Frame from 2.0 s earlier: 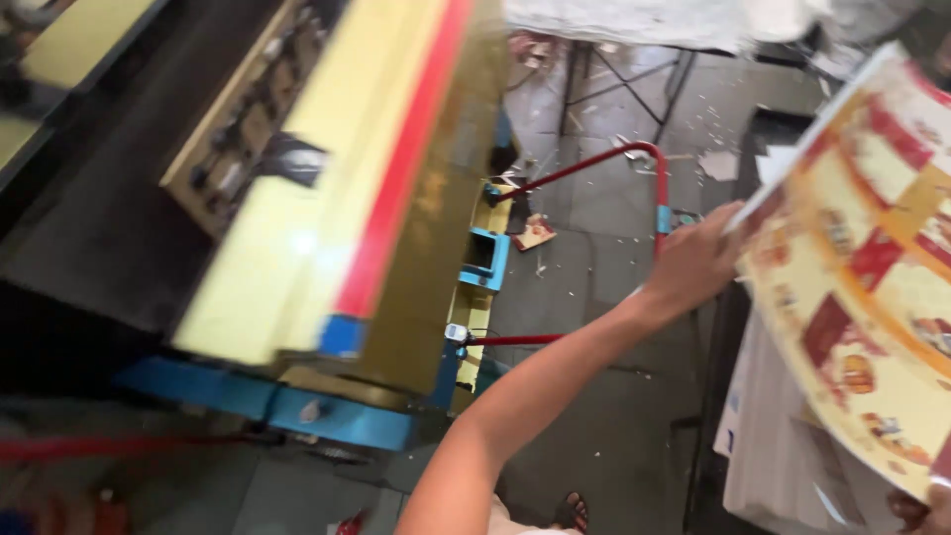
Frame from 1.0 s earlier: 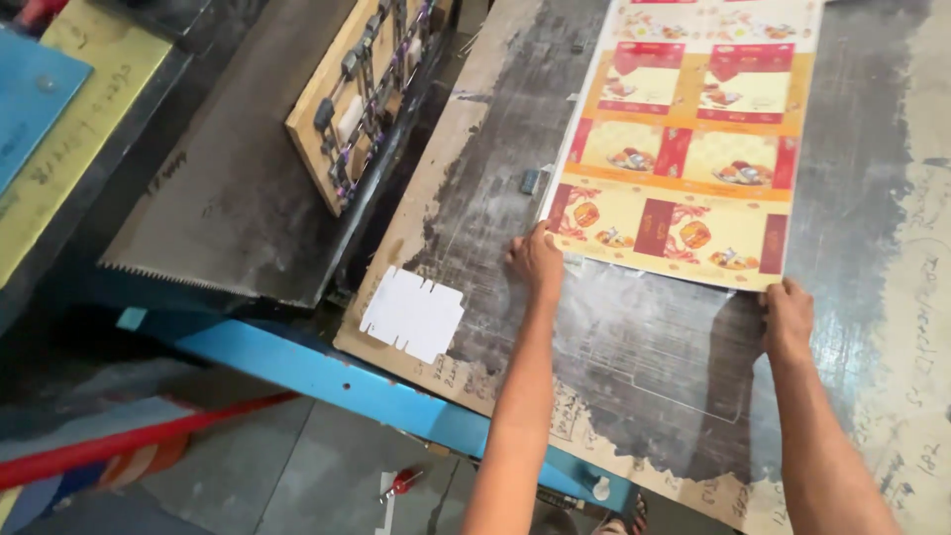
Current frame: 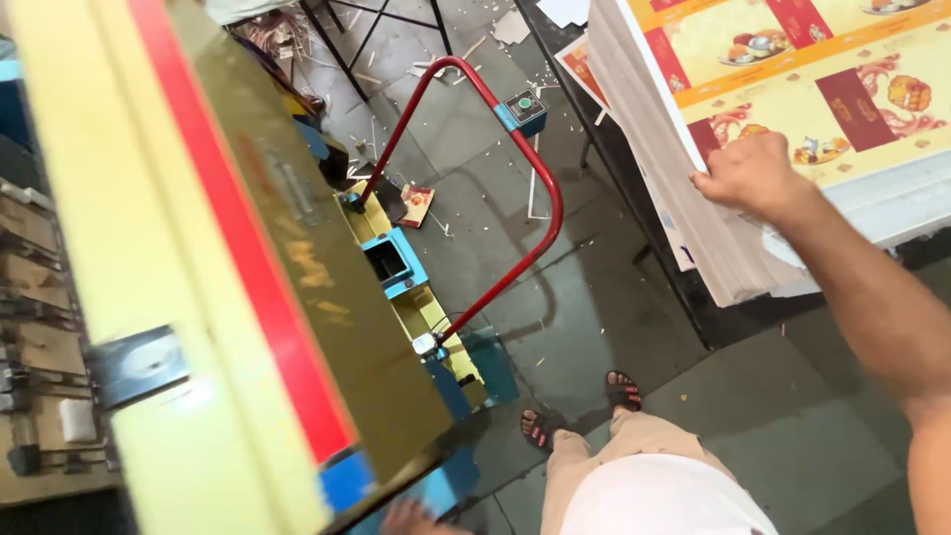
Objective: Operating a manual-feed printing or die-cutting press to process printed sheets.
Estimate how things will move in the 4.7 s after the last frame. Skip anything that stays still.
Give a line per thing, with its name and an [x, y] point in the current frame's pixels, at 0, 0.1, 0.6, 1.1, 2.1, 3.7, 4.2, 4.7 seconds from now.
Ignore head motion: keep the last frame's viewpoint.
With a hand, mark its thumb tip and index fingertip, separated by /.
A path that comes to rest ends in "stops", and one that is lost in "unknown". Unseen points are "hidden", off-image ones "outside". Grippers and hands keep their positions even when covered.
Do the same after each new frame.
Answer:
printed carton sheet: [802, 37] [804, 41] [809, 25] [754, 57] [445, 14] hidden hidden hidden
printed carton sheet: hidden hidden hidden outside hidden [788, 64] [809, 63] [814, 59]
left hand: [428, 484]/[423, 474] [445, 465]/[441, 453] [727, 221]/[725, 207] [612, 227]/[598, 211] [278, 134]/[245, 112] [388, 519]/[384, 506] [679, 263]/[682, 245] [669, 214]/[676, 217]
right hand: [697, 179]/[728, 182] [698, 179]/[728, 183] [701, 173]/[716, 183] [929, 191]/[935, 199] [618, 100]/[606, 92] [688, 193]/[713, 199] [709, 184]/[735, 196] [912, 154]/[912, 165]

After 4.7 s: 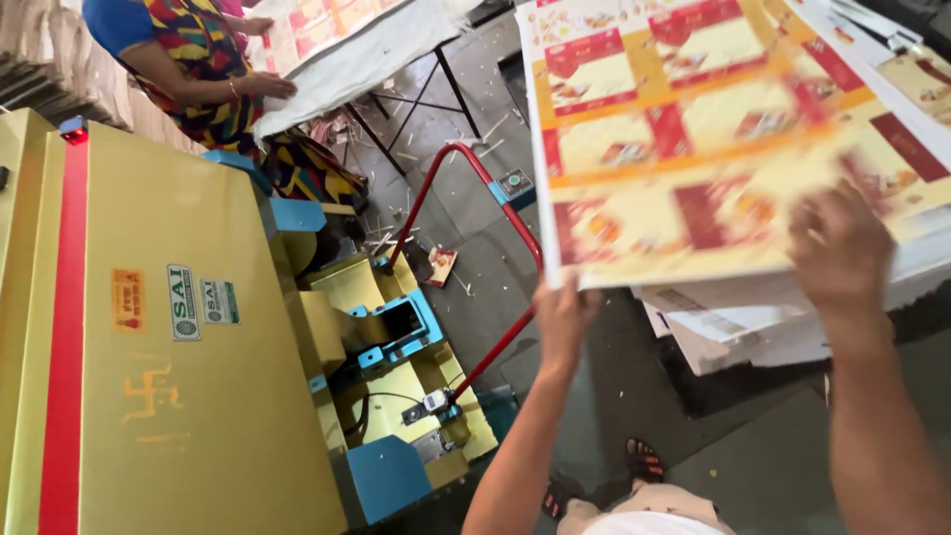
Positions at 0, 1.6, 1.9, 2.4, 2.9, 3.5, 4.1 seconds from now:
printed carton sheet: [684, 126] [194, 279] [213, 289] [125, 313] stops
printed carton sheet: [877, 119] [877, 119] [877, 119] [877, 119] [715, 146] [735, 136] [667, 142]
left hand: [574, 271]/[585, 273] [280, 364]/[268, 362] [312, 361]/[304, 354] [248, 421]/[249, 416] [398, 531]/[397, 518] [658, 311]/[657, 290] [563, 318]/[539, 298]
right hand: [805, 209]/[808, 220] [407, 254]/[416, 261] [430, 265]/[438, 269] [582, 224]/[584, 230] [640, 261]/[669, 263] [652, 251]/[672, 260] [880, 300]/[883, 290]

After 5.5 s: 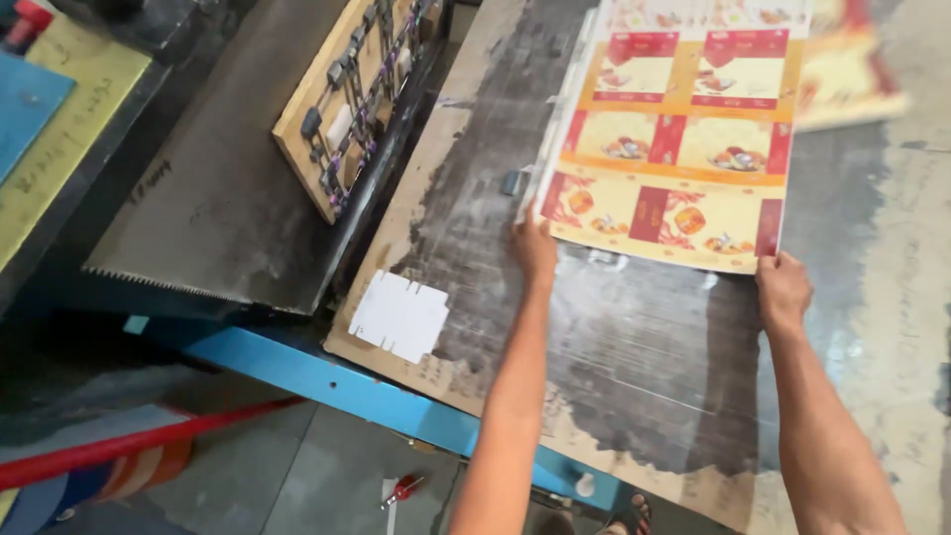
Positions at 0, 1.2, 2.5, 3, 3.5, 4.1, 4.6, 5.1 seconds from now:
printed carton sheet: [684, 111] hidden hidden hidden [566, 173] [566, 173] hidden hidden
printed carton sheet: hidden outside outside outside [880, 155] [670, 148] [569, 147] [569, 147]
left hand: [544, 220]/[527, 197] [490, 482]/[487, 466] outside outside [646, 185]/[649, 165] [537, 247]/[538, 235] [401, 235]/[412, 227] outside
right hand: [766, 257]/[764, 269] outside outside unknown

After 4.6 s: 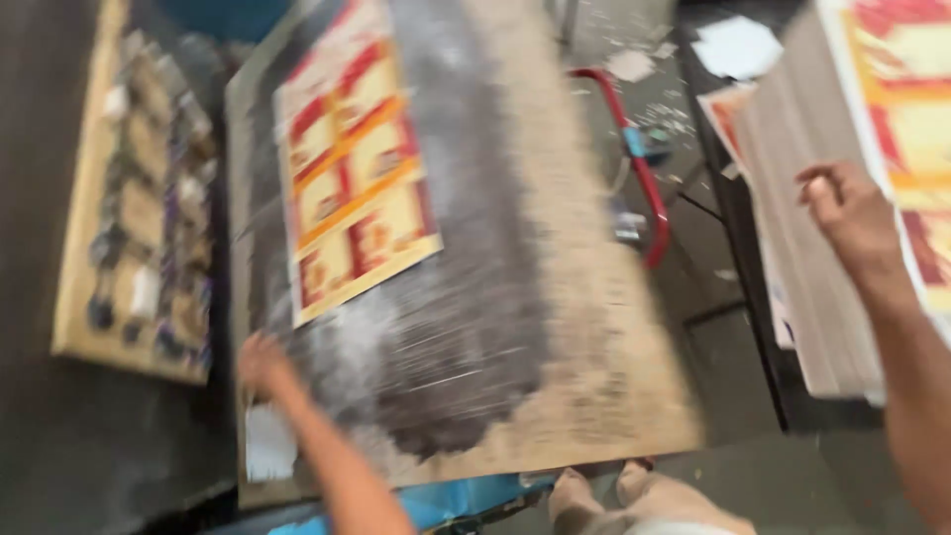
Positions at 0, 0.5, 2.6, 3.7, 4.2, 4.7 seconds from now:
printed carton sheet: [909, 111] outside [559, 20] [386, 160] stops
printed carton sheet: hidden hidden hidden [860, 99] outside outside
left hand: [249, 344]/[255, 329] [544, 530]/[531, 498] [411, 113]/[394, 87] [316, 317]/[310, 310] [460, 475]/[460, 464] [827, 316]/[830, 298]
right hand: [817, 184]/[804, 184] [855, 249]/[877, 262] [704, 117]/[693, 120] [773, 195]/[764, 194] [823, 249]/[851, 259] [853, 246]/[861, 266]

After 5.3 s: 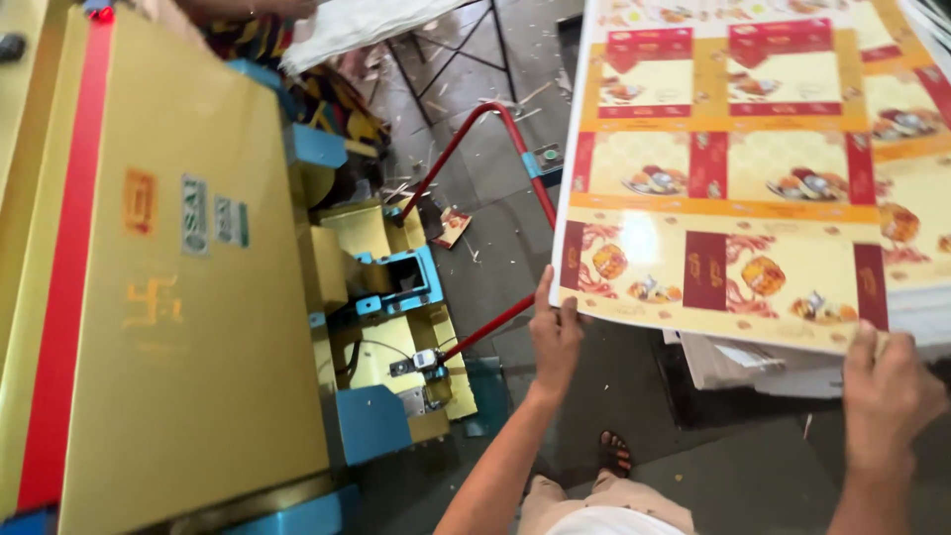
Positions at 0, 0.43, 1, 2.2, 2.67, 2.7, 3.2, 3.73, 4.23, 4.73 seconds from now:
printed carton sheet: [721, 141] [699, 154] [320, 78] [272, 204] stops
printed carton sheet: [909, 134] [909, 134] [909, 134] [909, 134] [814, 144] [813, 148] [791, 134] [719, 153] [716, 152] [411, 64]
left hand: [563, 297]/[540, 267] [535, 267]/[533, 249] [190, 177]/[168, 161] [214, 357]/[212, 355] [333, 503]/[331, 495] [345, 486]/[343, 478] [652, 310]/[660, 293] [560, 305]/[541, 275] [532, 278]/[534, 264] [241, 155]/[221, 140]
right hand: [872, 345]/[889, 353] [865, 334]/[850, 336] unknown

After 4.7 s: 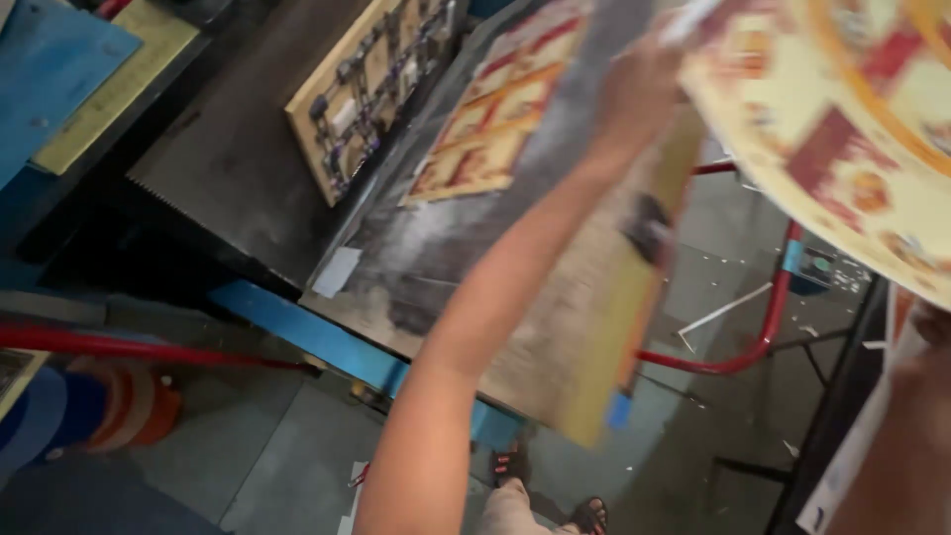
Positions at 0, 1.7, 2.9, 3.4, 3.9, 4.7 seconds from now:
printed carton sheet: [854, 104] hidden hidden hidden [519, 126] hidden
printed carton sheet: hidden outside outside outside [793, 99] [615, 155]
left hand: [690, 73]/[687, 45] [481, 428]/[484, 418] [856, 492]/[853, 449] [904, 404]/[910, 371] [604, 101]/[599, 69] [498, 232]/[500, 224]
right hand: [909, 274]/[901, 258] [922, 496]/[949, 530] outside outside [843, 246]/[842, 225] [713, 288]/[705, 282]

